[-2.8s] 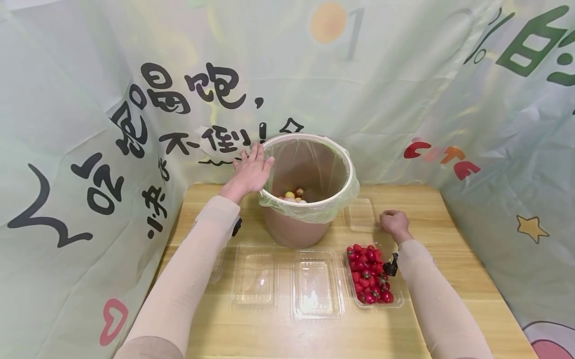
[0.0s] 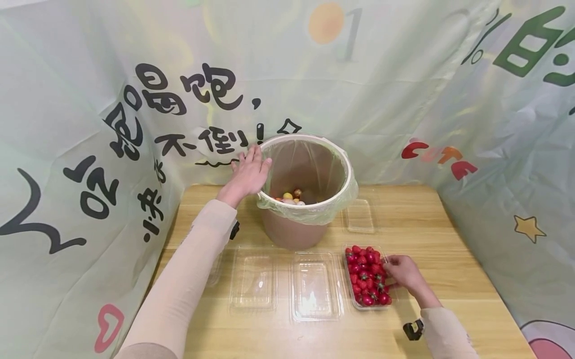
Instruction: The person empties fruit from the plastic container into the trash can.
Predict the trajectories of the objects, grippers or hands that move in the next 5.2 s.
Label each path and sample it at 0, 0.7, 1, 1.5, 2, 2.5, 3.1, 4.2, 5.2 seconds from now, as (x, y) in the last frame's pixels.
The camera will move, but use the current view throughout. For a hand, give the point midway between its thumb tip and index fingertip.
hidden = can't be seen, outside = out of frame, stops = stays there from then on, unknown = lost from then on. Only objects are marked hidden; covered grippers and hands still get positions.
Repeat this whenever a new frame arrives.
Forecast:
clear plastic fruit container: (370, 277) (371, 276) (374, 274) (379, 266) (388, 247) (393, 208) (392, 171) (340, 141) (321, 138)
bunch of small red fruit: (367, 276) (369, 275) (372, 273) (378, 265) (386, 245) (392, 206) (390, 170) (339, 140) (319, 139)
right hand: (389, 266) (390, 270) (395, 269) (406, 264) (415, 246) (420, 205) (419, 167) (367, 138) (346, 129)

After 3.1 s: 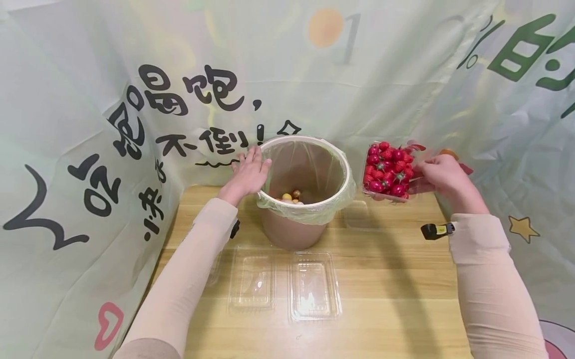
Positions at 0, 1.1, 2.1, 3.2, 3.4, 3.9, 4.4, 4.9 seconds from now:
clear plastic fruit container: (390, 172) (339, 142) (320, 139) (317, 136) (317, 136) (316, 135) (315, 134) (316, 131)
bunch of small red fruit: (388, 171) (338, 141) (318, 140) (316, 137) (316, 137) (314, 138) stops
right hand: (416, 168) (365, 139) (345, 130) (342, 124) (341, 123) (341, 120) stops

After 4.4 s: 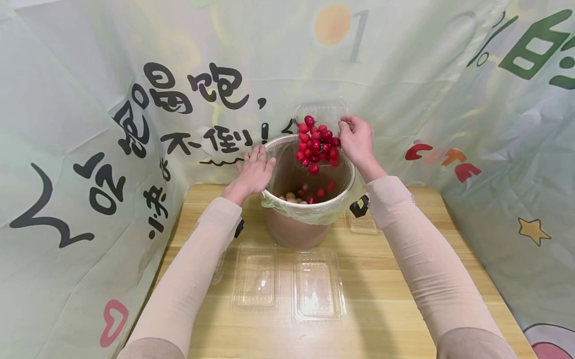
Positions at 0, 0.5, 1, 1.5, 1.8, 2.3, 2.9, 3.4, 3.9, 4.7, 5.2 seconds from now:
clear plastic fruit container: (321, 133) (321, 130) (322, 126) (321, 123) (320, 122) (320, 119) (317, 119) (318, 119) (318, 116) stops
bunch of small red fruit: (317, 145) (318, 142) (317, 146) (315, 150) (312, 165) (302, 196) stops
right hand: (346, 119) (347, 116) (347, 113) (348, 111) (347, 110) (347, 106) stops

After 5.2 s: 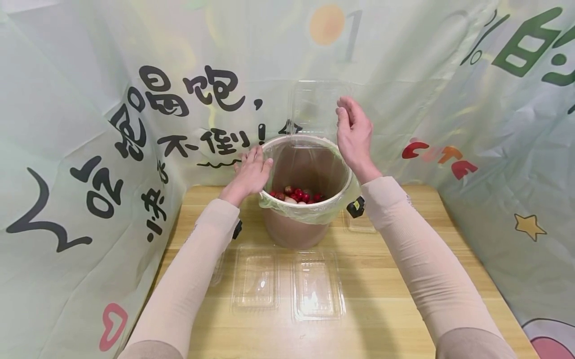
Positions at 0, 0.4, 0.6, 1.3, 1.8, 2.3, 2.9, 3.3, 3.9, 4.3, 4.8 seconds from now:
clear plastic fruit container: (317, 114) (319, 113) (324, 112) (346, 115) (363, 122) (374, 128) (382, 141) (383, 149) (383, 166) (380, 181) (376, 196)
right hand: (344, 103) (347, 103) (351, 104) (370, 108) (387, 114) (400, 121) (410, 133) (413, 141) (412, 157) (409, 172) (405, 186)

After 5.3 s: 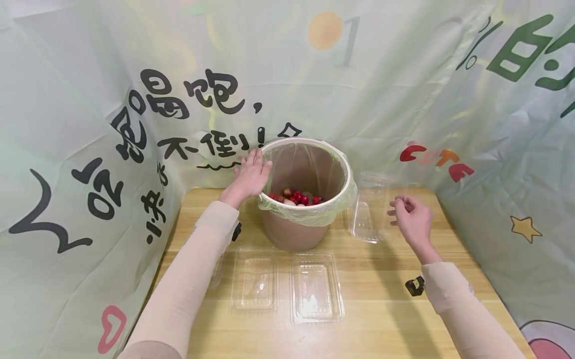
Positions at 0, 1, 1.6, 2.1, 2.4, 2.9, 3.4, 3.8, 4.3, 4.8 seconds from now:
clear plastic fruit container: (374, 208) (372, 235) (372, 246) (371, 251) (371, 252) (369, 258) (366, 264) stops
right hand: (402, 200) (397, 226) (397, 237) (396, 240) (396, 242) (394, 246) (392, 253) (391, 258) stops

